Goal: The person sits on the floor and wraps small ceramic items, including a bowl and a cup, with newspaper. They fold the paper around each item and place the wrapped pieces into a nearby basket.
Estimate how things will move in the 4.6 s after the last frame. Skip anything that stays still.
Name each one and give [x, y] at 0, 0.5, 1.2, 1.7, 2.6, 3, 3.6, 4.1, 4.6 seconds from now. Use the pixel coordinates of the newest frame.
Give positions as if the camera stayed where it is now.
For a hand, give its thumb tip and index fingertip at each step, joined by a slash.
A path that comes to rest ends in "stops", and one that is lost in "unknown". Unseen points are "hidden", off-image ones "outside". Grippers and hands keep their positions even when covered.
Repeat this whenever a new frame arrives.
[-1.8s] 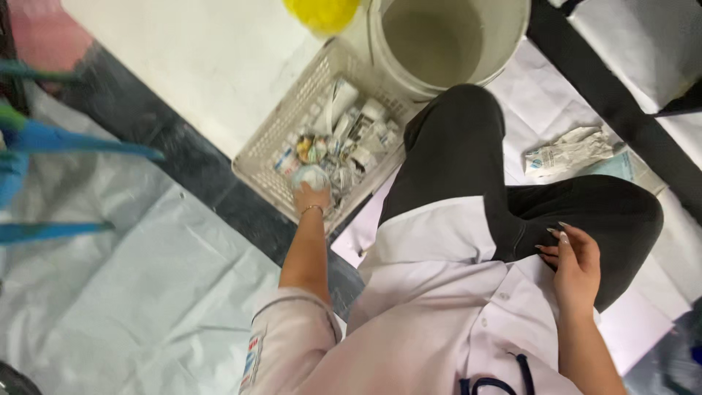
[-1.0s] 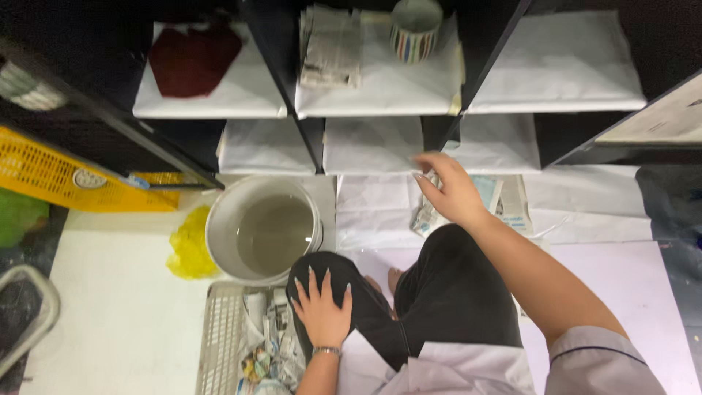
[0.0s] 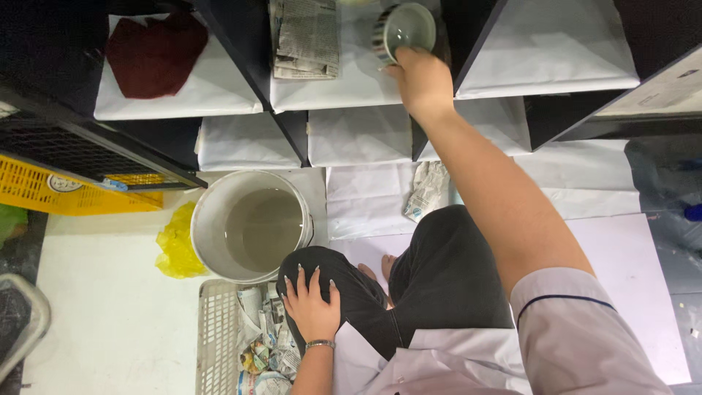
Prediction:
striped ceramic cup: [406, 33] [422, 23] [404, 28] stops
folded newspaper with long blue headline: [306, 38] [306, 38] [308, 29] [309, 94] [393, 217] [430, 209] [538, 56] stops
crumpled newspaper with round blue logo: hidden hidden [308, 42] [308, 42] [308, 42] [308, 42] [308, 42] [300, 22] [463, 188]
left hand: [332, 284]/[317, 268] [332, 285]/[318, 268] [330, 284]/[317, 267] [326, 276]/[320, 268] [343, 267]/[344, 262] [332, 240]/[336, 235] [319, 84]/[305, 55] [285, 26]/[278, 43] [412, 172]/[411, 175]
right hand: [387, 69]/[402, 67] [403, 50]/[421, 40] [342, 40]/[354, 49] [383, 147]/[365, 125] [436, 217]/[419, 209] [466, 211]/[464, 196] [511, 115]/[556, 69] [518, 175]/[560, 143] [478, 203]/[463, 177]

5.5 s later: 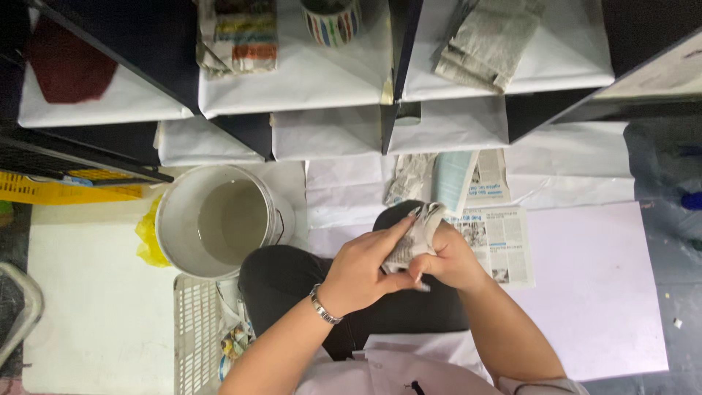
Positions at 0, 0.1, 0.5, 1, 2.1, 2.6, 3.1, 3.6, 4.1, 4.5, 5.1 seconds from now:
crumpled newspaper with round blue logo: [415, 238] [412, 241] [393, 235] [388, 271] [584, 39] [509, 28] [519, 60] stops
newspaper with red and orange print: [238, 38] [238, 38] [238, 38] [238, 38] [242, 21] [256, 38] [351, 211] [373, 248] [387, 262] [397, 248] [389, 264]
left hand: [419, 280]/[409, 215] [415, 277]/[407, 221] [359, 237]/[375, 240] [337, 234]/[338, 234] [247, 65]/[232, 33] [239, 41]/[232, 32] [354, 234]/[346, 212] [303, 238]/[293, 212] [319, 236]/[286, 198] [339, 249]/[347, 252] [346, 268]/[352, 275]
right hand: [409, 267]/[412, 259] [411, 265]/[412, 262] [415, 251]/[407, 260] [454, 231]/[456, 230] [699, 96]/outside [478, 116]/[508, 74] [367, 255]/[373, 205] [438, 210]/[434, 207] [457, 225]/[448, 220] [454, 184]/[451, 192] [417, 111]/[423, 115]

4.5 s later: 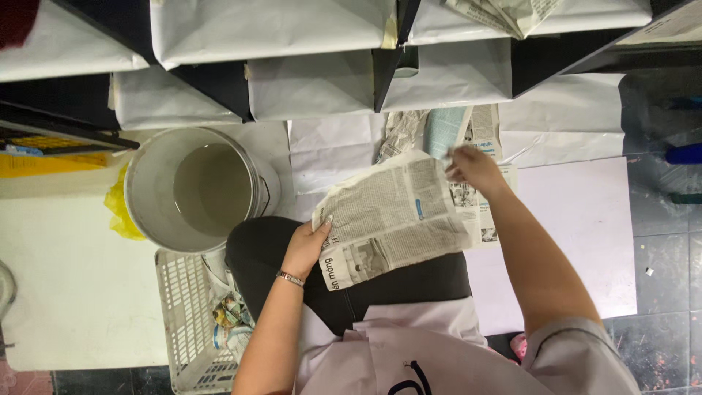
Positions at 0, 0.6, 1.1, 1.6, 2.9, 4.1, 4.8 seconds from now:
newspaper with red and orange print: [389, 219] [380, 232] [386, 240] [406, 227] [427, 208] [419, 211] [417, 218]
green rectangular ceramic dish: [406, 63] [408, 66] [409, 67] [465, 116] [422, 187] hidden hidden
left hand: [329, 222]/[337, 224] [336, 240]/[342, 245] [343, 248]/[349, 255] [345, 228]/[349, 230] [412, 278]/[411, 239] [415, 284]/[430, 247] [414, 287]/[430, 250]
right hand: [450, 150]/[446, 158] [409, 65]/[415, 69] [411, 85]/[401, 87] [469, 152]/[462, 159] [444, 248]/[439, 229] [407, 170]/[415, 168] [373, 181]/[387, 177]

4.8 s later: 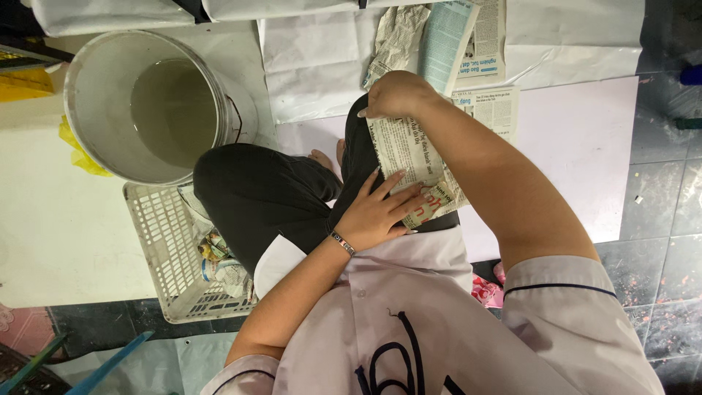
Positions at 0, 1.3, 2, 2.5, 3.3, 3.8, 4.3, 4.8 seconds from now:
newspaper with red and orange print: [412, 165] [408, 158] [406, 166] [408, 154] [406, 157] [397, 170] [395, 163] [397, 176]
left hand: [405, 234]/[424, 198] [417, 238]/[424, 191] [418, 240]/[418, 194] [444, 242]/[424, 177] [361, 143]/[351, 131] [354, 179]/[350, 169] [351, 169]/[347, 160] [351, 176]/[350, 169]
right hand: [363, 120]/[379, 115] [433, 218]/[431, 223] [481, 177]/[458, 161] [435, 194]/[433, 181] [435, 187]/[435, 173] [441, 167]/[435, 165] [448, 165]/[443, 156] [444, 167]/[440, 160]

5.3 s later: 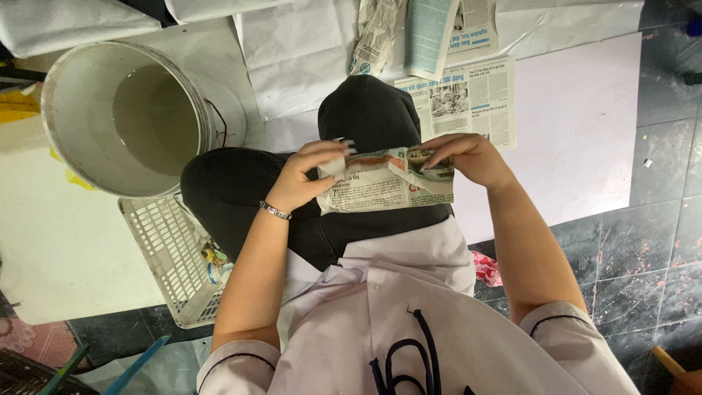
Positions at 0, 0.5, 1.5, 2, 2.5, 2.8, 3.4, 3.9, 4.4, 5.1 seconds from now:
newspaper with red and orange print: [386, 180] [390, 182] [389, 180] [377, 180] [380, 181] [377, 184] [400, 193] [401, 196] [378, 194] [388, 194]
left hand: [337, 180]/[343, 160] [326, 188]/[341, 178] [389, 218]/[395, 175] [384, 222]/[379, 187] [368, 168]/[325, 148] [357, 160]/[353, 148] [367, 162]/[366, 156] [362, 165]/[363, 161] [358, 158]/[351, 142] [366, 155]/[355, 144]
right hand: [450, 162]/[430, 163] [459, 168]/[435, 169] [456, 171]/[428, 160] [393, 178]/[390, 145] [392, 196]/[410, 163] [394, 199]/[408, 165] [384, 175]/[376, 133] [377, 162]/[372, 134] [370, 163]/[380, 129] [386, 160]/[386, 148]

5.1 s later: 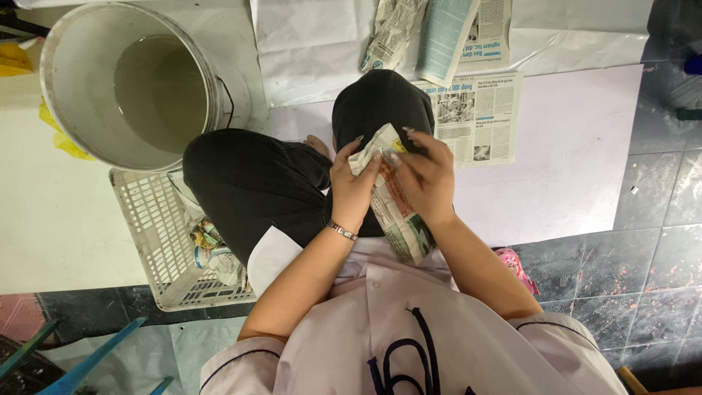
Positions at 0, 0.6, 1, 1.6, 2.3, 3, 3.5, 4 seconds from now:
newspaper with red and orange print: [395, 197] [400, 210] [403, 209] [411, 216] [411, 211] [405, 206] [403, 191] [403, 175]
left hand: [377, 156]/[366, 144] [379, 167]/[383, 159] [375, 160]/[393, 165] [382, 186]/[396, 160] [386, 238]/[405, 173] [392, 246]/[426, 198] [400, 237]/[428, 182] [409, 224]/[421, 167]
right hand: [398, 163]/[399, 151] [384, 171]/[389, 152] [404, 162]/[397, 159] [410, 188]/[416, 154] [443, 228]/[420, 226] [429, 236]/[421, 235] [423, 221]/[418, 216] [404, 211]/[408, 200]

